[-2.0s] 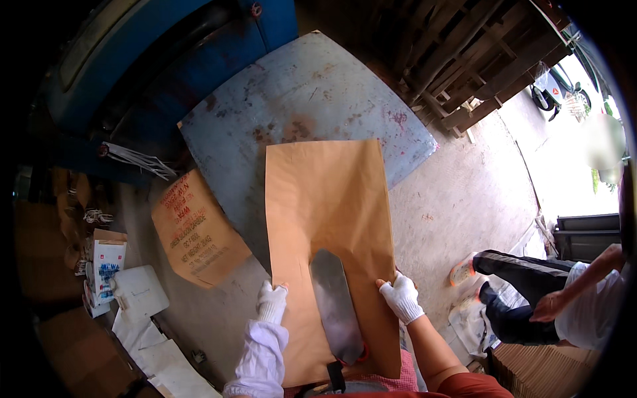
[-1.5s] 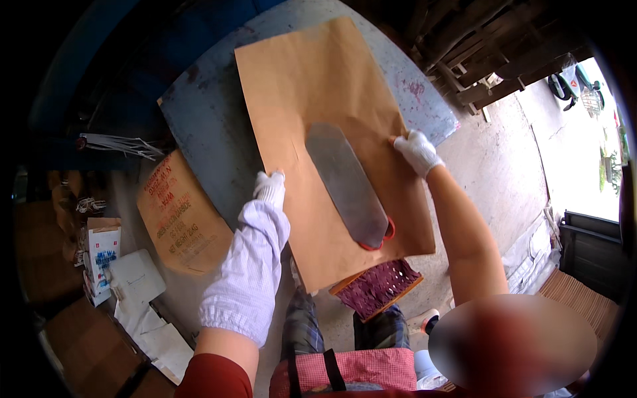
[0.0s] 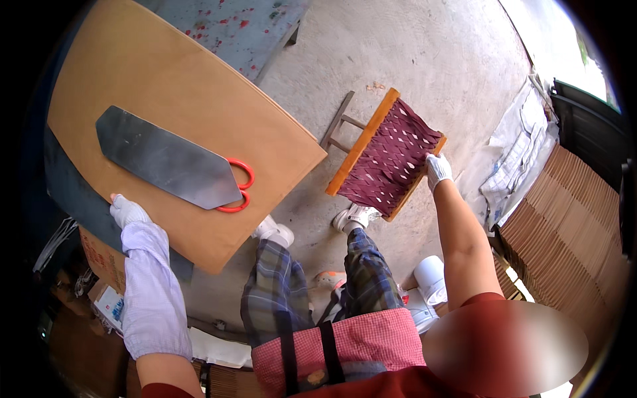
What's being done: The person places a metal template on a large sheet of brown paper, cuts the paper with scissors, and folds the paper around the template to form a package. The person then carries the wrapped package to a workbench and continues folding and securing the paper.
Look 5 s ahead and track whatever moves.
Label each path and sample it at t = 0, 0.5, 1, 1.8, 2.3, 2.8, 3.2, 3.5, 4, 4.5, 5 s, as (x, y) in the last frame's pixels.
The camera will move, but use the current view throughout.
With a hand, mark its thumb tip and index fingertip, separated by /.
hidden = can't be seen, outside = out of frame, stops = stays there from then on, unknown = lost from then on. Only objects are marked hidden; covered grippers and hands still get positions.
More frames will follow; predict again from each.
stack of brown paper bags: (169, 124) (143, 116) (141, 107) (131, 48) (148, 43) (148, 43) (148, 43) (148, 43) (148, 43) (150, 37) (140, 34)
pointed metal template: (165, 158) (170, 156) (174, 150) (163, 58) (155, 38) stops
red-handled scissors: (237, 185) (253, 193) (252, 187) (268, 45) (232, 32) stops
folding stool with maroon woven seat: (386, 157) (303, 158) stops
left hand: (111, 196)/(117, 202) (132, 197)/(134, 205) (143, 195)/(141, 205) (135, 138)/(138, 158) (170, 203)/(152, 193) (378, 334)/(375, 326) (266, 246)/(244, 225) (287, 226)/(270, 218) (281, 207)/(272, 212) (184, 143)/(146, 152) (188, 145)/(152, 152)
right hand: (422, 150)/(422, 151) (261, 105)/(299, 103) (257, 89)/(292, 109) outside (340, 10)/outside (519, 148)/(506, 152) (392, 49)/(374, 43) (391, 70)/(374, 62) (389, 70)/(375, 63) outside outside

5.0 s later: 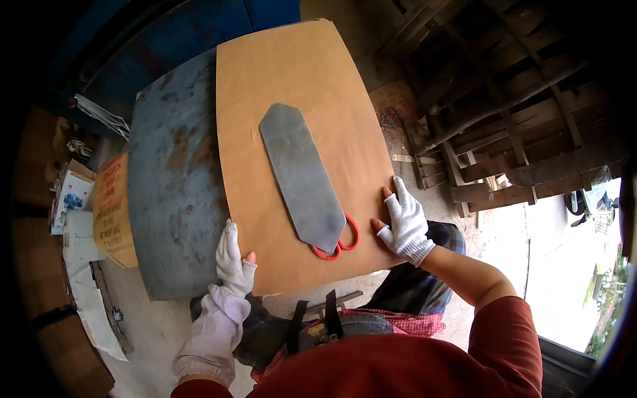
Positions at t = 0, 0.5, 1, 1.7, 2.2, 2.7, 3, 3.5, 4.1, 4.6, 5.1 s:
pointed metal template: (303, 177) (303, 177) (303, 177) (303, 177) (303, 177) (303, 177) (303, 177) (303, 177) (310, 180) (340, 219) (293, 243)
red-handled scissors: (339, 240) (339, 240) (339, 240) (339, 240) (339, 240) (339, 240) (339, 240) (339, 240) (339, 240) (339, 240) (328, 222)
left hand: (254, 254)/(231, 227) (266, 279)/(240, 253) (262, 270)/(251, 251) (242, 281)/(246, 275) (235, 260)/(238, 255) (236, 257)/(240, 251) (234, 263)/(237, 256) (251, 304)/(254, 300) (304, 257)/(279, 233) (288, 252)/(263, 232) (287, 254)/(269, 233)
right hand: (376, 223)/(388, 189) (376, 264)/(383, 240) (384, 246)/(382, 235) (407, 217)/(410, 206) (409, 207)/(402, 209) (405, 207)/(408, 218) (401, 215)/(401, 222) (393, 233)/(409, 208) (332, 199)/(346, 187) (385, 225)/(381, 223) (351, 234)/(357, 221)

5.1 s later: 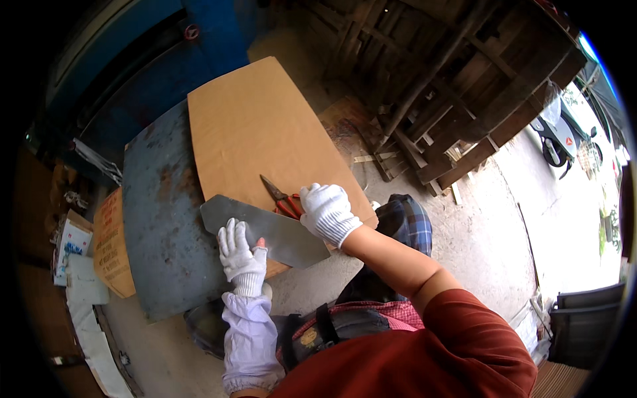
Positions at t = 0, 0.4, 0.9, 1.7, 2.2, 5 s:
pointed metal template: (265, 233) (265, 232) (259, 236) (260, 236) (259, 243) (252, 153)
red-handled scissors: (286, 201) (289, 197) (283, 195) (291, 194) (425, 160) hidden
left hand: (259, 242)/(241, 223) (255, 242)/(240, 223) (250, 244)/(237, 227) (248, 244)/(238, 227) (245, 248)/(237, 229) (250, 271)/(229, 251)
right hand: (309, 210)/(312, 199) (307, 217)/(309, 207) (291, 217)/(297, 213) (301, 212)/(300, 206) (416, 176)/(420, 174) (284, 135)/(283, 139)

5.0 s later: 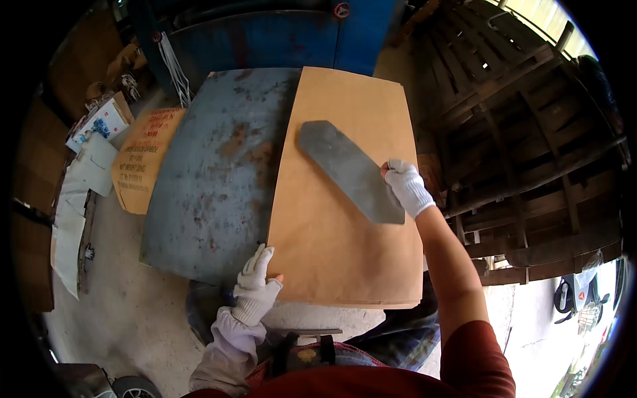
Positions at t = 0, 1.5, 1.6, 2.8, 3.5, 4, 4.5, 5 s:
stack of brown paper bags: (350, 179) (355, 198) (356, 199) (340, 206) (356, 202) (353, 198) (354, 197) (360, 197)
pointed metal template: (350, 172) (356, 138) stops
folding stool with maroon woven seat: (311, 333) hidden hidden hidden (322, 327) (326, 328) stops
left hand: (280, 278)/(272, 249) (277, 245)/(266, 250) (277, 244)/(266, 249) (274, 249)/(266, 224) (273, 246)/(265, 223) (264, 257)/(259, 242) (268, 245)/(262, 223) (274, 248)/(280, 224)
right hand: (388, 175)/(383, 177) (413, 267)/(420, 266) (413, 267)/(420, 266) (314, 343)/(317, 345) (322, 337)/(327, 340) (316, 336)/(321, 337) (333, 341)/(332, 336) (419, 254)/(418, 250)

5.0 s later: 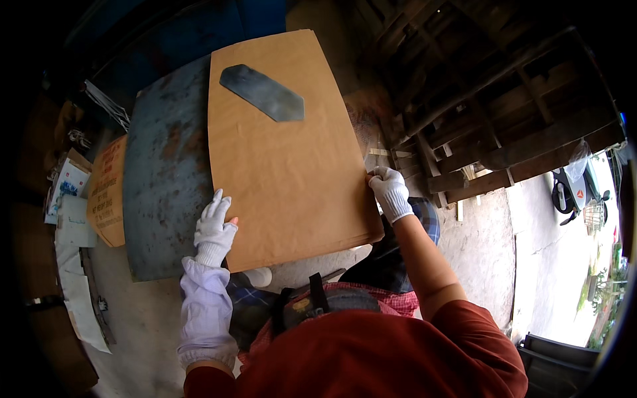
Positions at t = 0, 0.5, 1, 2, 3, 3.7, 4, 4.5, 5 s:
stack of brown paper bags: (287, 144) (281, 142) (286, 147) (281, 145) (275, 146) (278, 141) (276, 140) (268, 146) (275, 143)
left hand: (230, 222)/(226, 198) (222, 221)/(223, 202) (221, 223)/(222, 207) (213, 226)/(218, 208) (223, 197)/(218, 201) (243, 207)/(225, 173) (259, 167)/(244, 140) (251, 195)/(244, 161) (240, 141)/(237, 126)
right hand: (367, 176)/(367, 173) (369, 172)/(367, 161) (373, 168)/(367, 172) (363, 176)/(363, 172) (343, 164)/(339, 139) (333, 172)/(337, 138) (345, 154)/(350, 135) (304, 197)/(289, 166) (303, 241)/(302, 227)

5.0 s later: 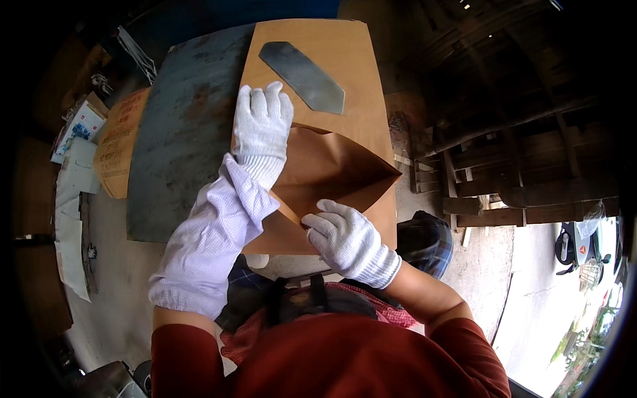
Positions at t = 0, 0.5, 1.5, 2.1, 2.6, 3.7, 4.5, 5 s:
stack of brown paper bags: (314, 131) (323, 136) (318, 135) (308, 135) (309, 133) (301, 127) (302, 136) (302, 136)
pointed metal template: (303, 77) (303, 77) (303, 77) (303, 77) (303, 77) (299, 75) (308, 187) (304, 187)
left hand: (275, 119)/(276, 103) (324, 231)/(323, 218) (255, 143)/(269, 129) (275, 205)/(270, 167) (315, 188)/(295, 149) (334, 178)/(302, 144) (271, 221)/(269, 198) (269, 223)/(264, 199)
right hand: (318, 240)/(322, 226) (424, 187)/(390, 167) (347, 192)/(358, 162) (322, 175)/(333, 143) (325, 171)/(332, 145) (317, 84)/(331, 77) (362, 164)/(362, 163) (354, 164)/(355, 161)

